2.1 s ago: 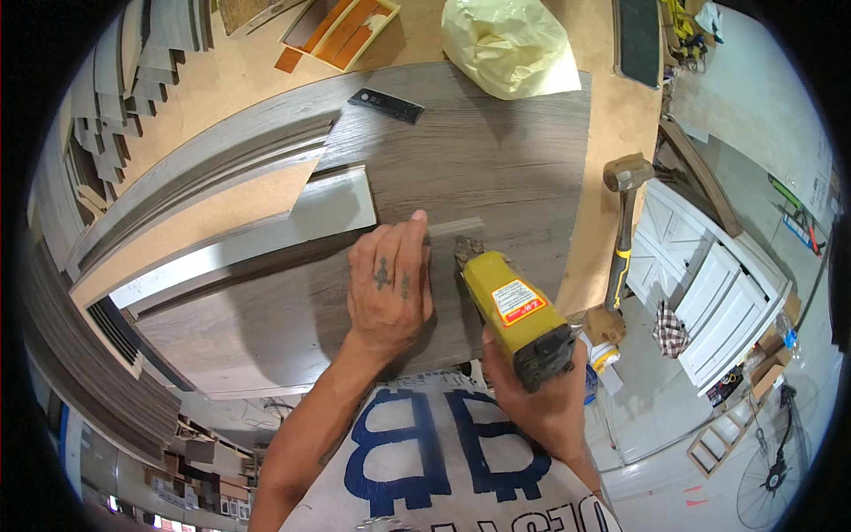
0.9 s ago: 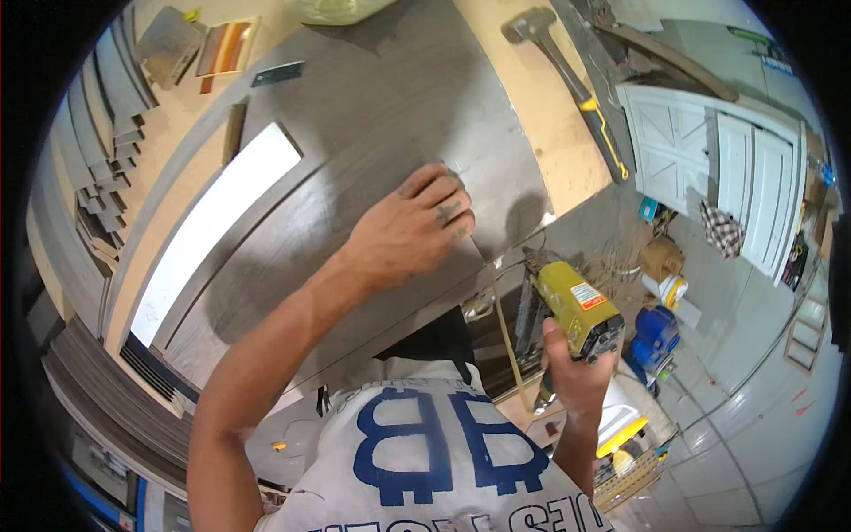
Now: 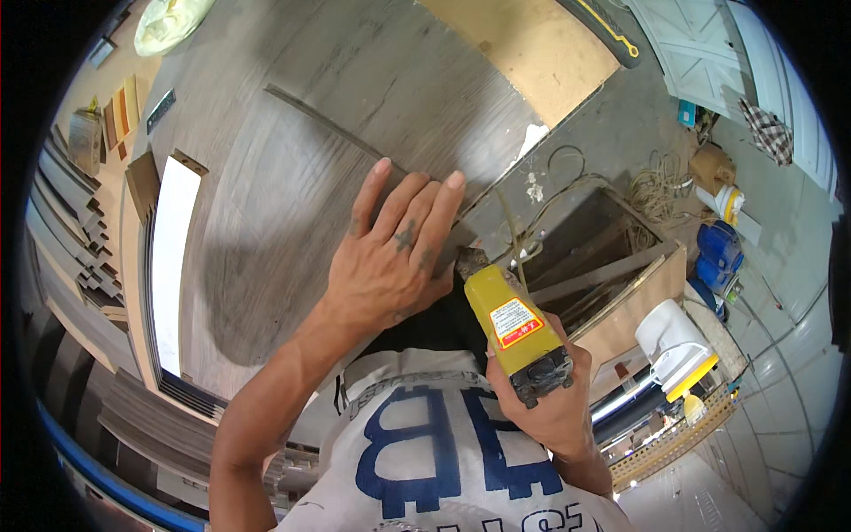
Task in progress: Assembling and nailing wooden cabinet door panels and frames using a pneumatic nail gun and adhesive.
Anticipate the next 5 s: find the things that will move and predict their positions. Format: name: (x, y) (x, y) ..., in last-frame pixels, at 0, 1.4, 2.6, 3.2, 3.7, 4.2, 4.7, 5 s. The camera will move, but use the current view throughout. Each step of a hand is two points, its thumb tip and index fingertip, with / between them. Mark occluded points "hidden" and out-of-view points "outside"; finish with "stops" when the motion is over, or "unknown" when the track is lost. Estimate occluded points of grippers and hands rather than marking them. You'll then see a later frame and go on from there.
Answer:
yellow pneumatic nail gun: (513, 327) (519, 289) (404, 392) (401, 403) (366, 413) (379, 378) (418, 71) (418, 71)
grey wood-grain cabinet door: (293, 226) (275, 248) (287, 296) (281, 309) (280, 317) (283, 298) (279, 290) (271, 316)
left hand: (440, 268)/(454, 178) (444, 266)/(457, 175) (366, 346)/(311, 322) (336, 370)/(280, 353) (343, 371)/(283, 358) (330, 369)/(279, 356) (291, 383)/(288, 386) (283, 405)/(284, 401)
right hand: (487, 376)/(513, 307) (499, 336)/(525, 290) (414, 412)/(403, 385) (412, 418)/(396, 395) (379, 425)/(370, 409) (398, 409)/(394, 371) (407, 220)/(418, 145) (420, 203)/(451, 131)

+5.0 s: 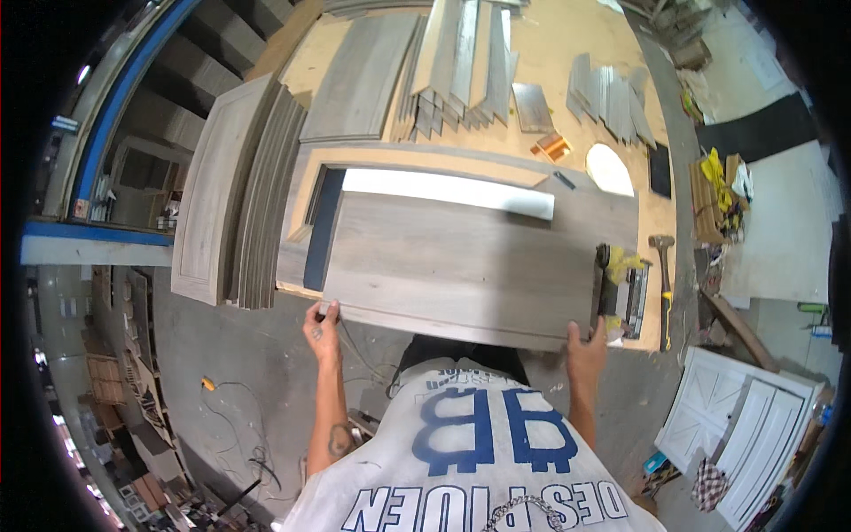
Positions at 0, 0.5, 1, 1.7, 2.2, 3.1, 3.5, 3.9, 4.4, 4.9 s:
grey wood-grain cabinet door: (459, 273) (455, 233) (473, 217) (261, 199) (234, 195) (251, 198) (241, 188) (235, 182) (224, 178) (213, 187)
left hand: (332, 298)/(327, 298) (295, 200)/(297, 208) (361, 226)/(342, 216) (211, 319)/(205, 319) (199, 293)/(197, 301) (186, 280)/(175, 273) (202, 154)/(197, 151) (212, 132)/(209, 131) (199, 122)/(191, 120) (389, 176)/(381, 165)
right hand: (573, 322)/(598, 316) (636, 235)/(645, 252) (607, 248)/(631, 240) (328, 62)/(345, 49) (273, 79)/(284, 71) (226, 255)/(253, 207) (237, 167)/(268, 138) (231, 164)/(266, 137) (356, 151)/(364, 149) (474, 101)/(483, 99)

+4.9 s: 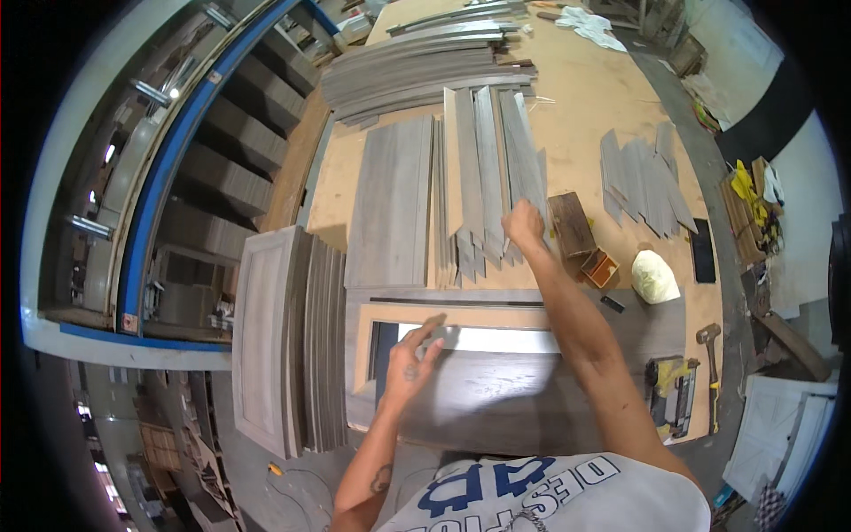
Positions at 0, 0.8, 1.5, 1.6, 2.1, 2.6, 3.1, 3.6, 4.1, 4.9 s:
L-shaped wooden half frame: (459, 315) (456, 316) (489, 365) (486, 364) (475, 363) (499, 350) stops
L-shaped wooden half frame: hidden hidden (462, 311) (462, 311) (462, 311) (471, 303) (455, 357) (478, 382) (532, 436) (524, 434)
left hand: (442, 339)/(432, 323) (411, 330)/(413, 300) (446, 375)/(446, 346) (431, 375)/(416, 346) (424, 356)/(407, 329) (416, 329)/(427, 307) (444, 385)/(434, 371) (527, 456)/(515, 438) (466, 444)/(473, 437) (483, 448)/(487, 420)
right hand: (510, 217)/(518, 211) (517, 337)/(509, 308) (564, 392)/(560, 368) (560, 388)/(558, 368) (534, 379)/(533, 366) (510, 407)/(517, 396) (517, 461)/(523, 449) (588, 484)/(591, 466) (619, 419)/(625, 408) (621, 414)/(643, 398)

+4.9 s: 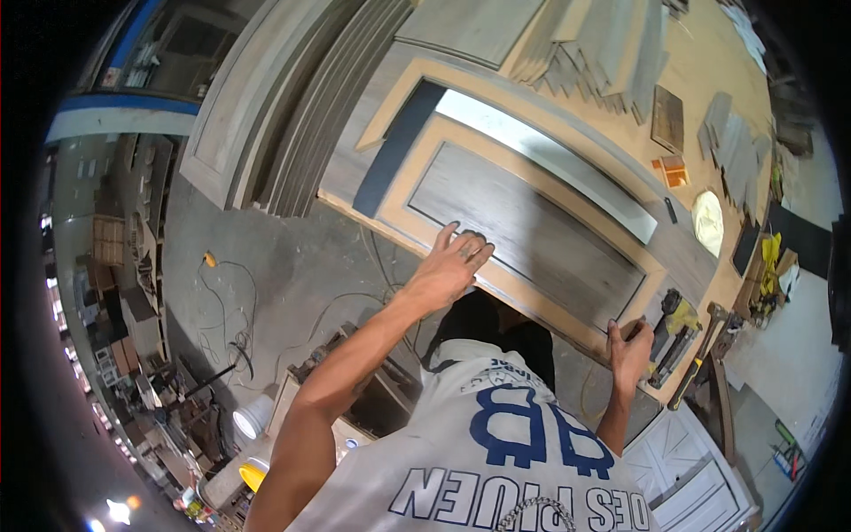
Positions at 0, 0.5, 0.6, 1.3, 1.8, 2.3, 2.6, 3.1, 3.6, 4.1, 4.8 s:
L-shaped wooden half frame: (532, 173) (532, 173) (532, 173) (532, 173) (532, 173) (546, 200) (549, 200) (556, 203) stops
L-shaped wooden half frame: (512, 290) (518, 292) (518, 293) (512, 292) (532, 305) (558, 315) (563, 314) (561, 317) stops
left hand: (470, 281)/(492, 248) (472, 281)/(490, 254) (472, 281)/(492, 255) (462, 285)/(486, 256) (477, 278)/(502, 250) (620, 269)/(651, 256) (621, 269)/(648, 254) (626, 282)/(649, 265) stops
right hand: (614, 326)/(638, 325) (618, 326)/(643, 327) (619, 325)/(643, 328) (614, 328)/(641, 329) (609, 313)/(638, 318) (612, 307)/(642, 311) (613, 307)/(642, 309) (612, 307)/(641, 308) (610, 306)/(636, 305) (663, 365)/(696, 347) (676, 326)/(689, 334)

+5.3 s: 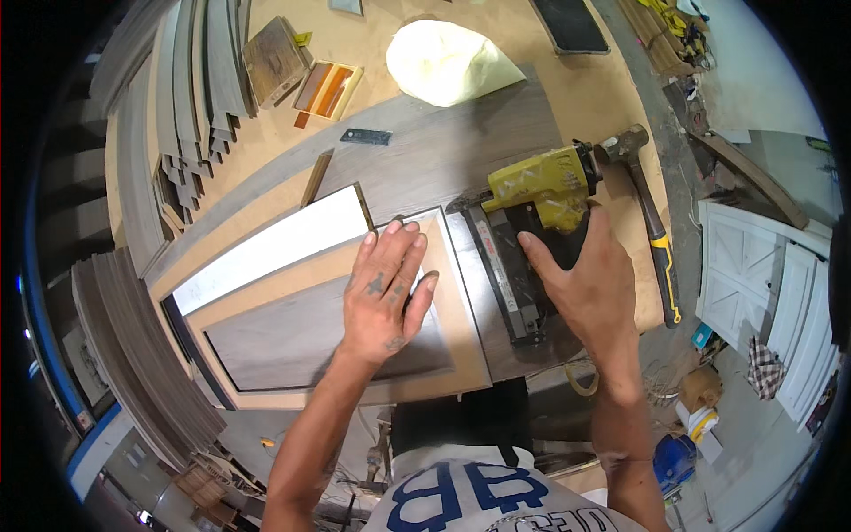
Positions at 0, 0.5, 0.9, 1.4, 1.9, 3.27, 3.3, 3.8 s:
yellow pneumatic nail gun: (532, 219) (527, 221) (529, 221) (561, 269) (490, 479) (341, 459) (341, 459) (292, 431)
L-shaped wooden half frame: (299, 277) (298, 279) (297, 280) (281, 266) (304, 210) (228, 245) (229, 244) (204, 252)
L-shaped wooden half frame: (392, 391) (392, 391) (392, 391) (392, 391) (392, 391) (362, 374) (363, 374) (322, 348)
left hand: (428, 278)/(424, 239) (425, 280)/(423, 239) (429, 281)/(425, 240) (422, 281)/(414, 238) (231, 363)/(208, 339) (265, 407)/(247, 382) (266, 406)/(247, 382) (255, 391)/(236, 368)
right hand: (528, 239)/(583, 216) (528, 243)/(579, 219) (530, 242)/(581, 214) (565, 285)/(598, 257) (492, 481)/(501, 478) (333, 469)/(341, 455) (333, 470)/(341, 455) (276, 443)/(279, 433)

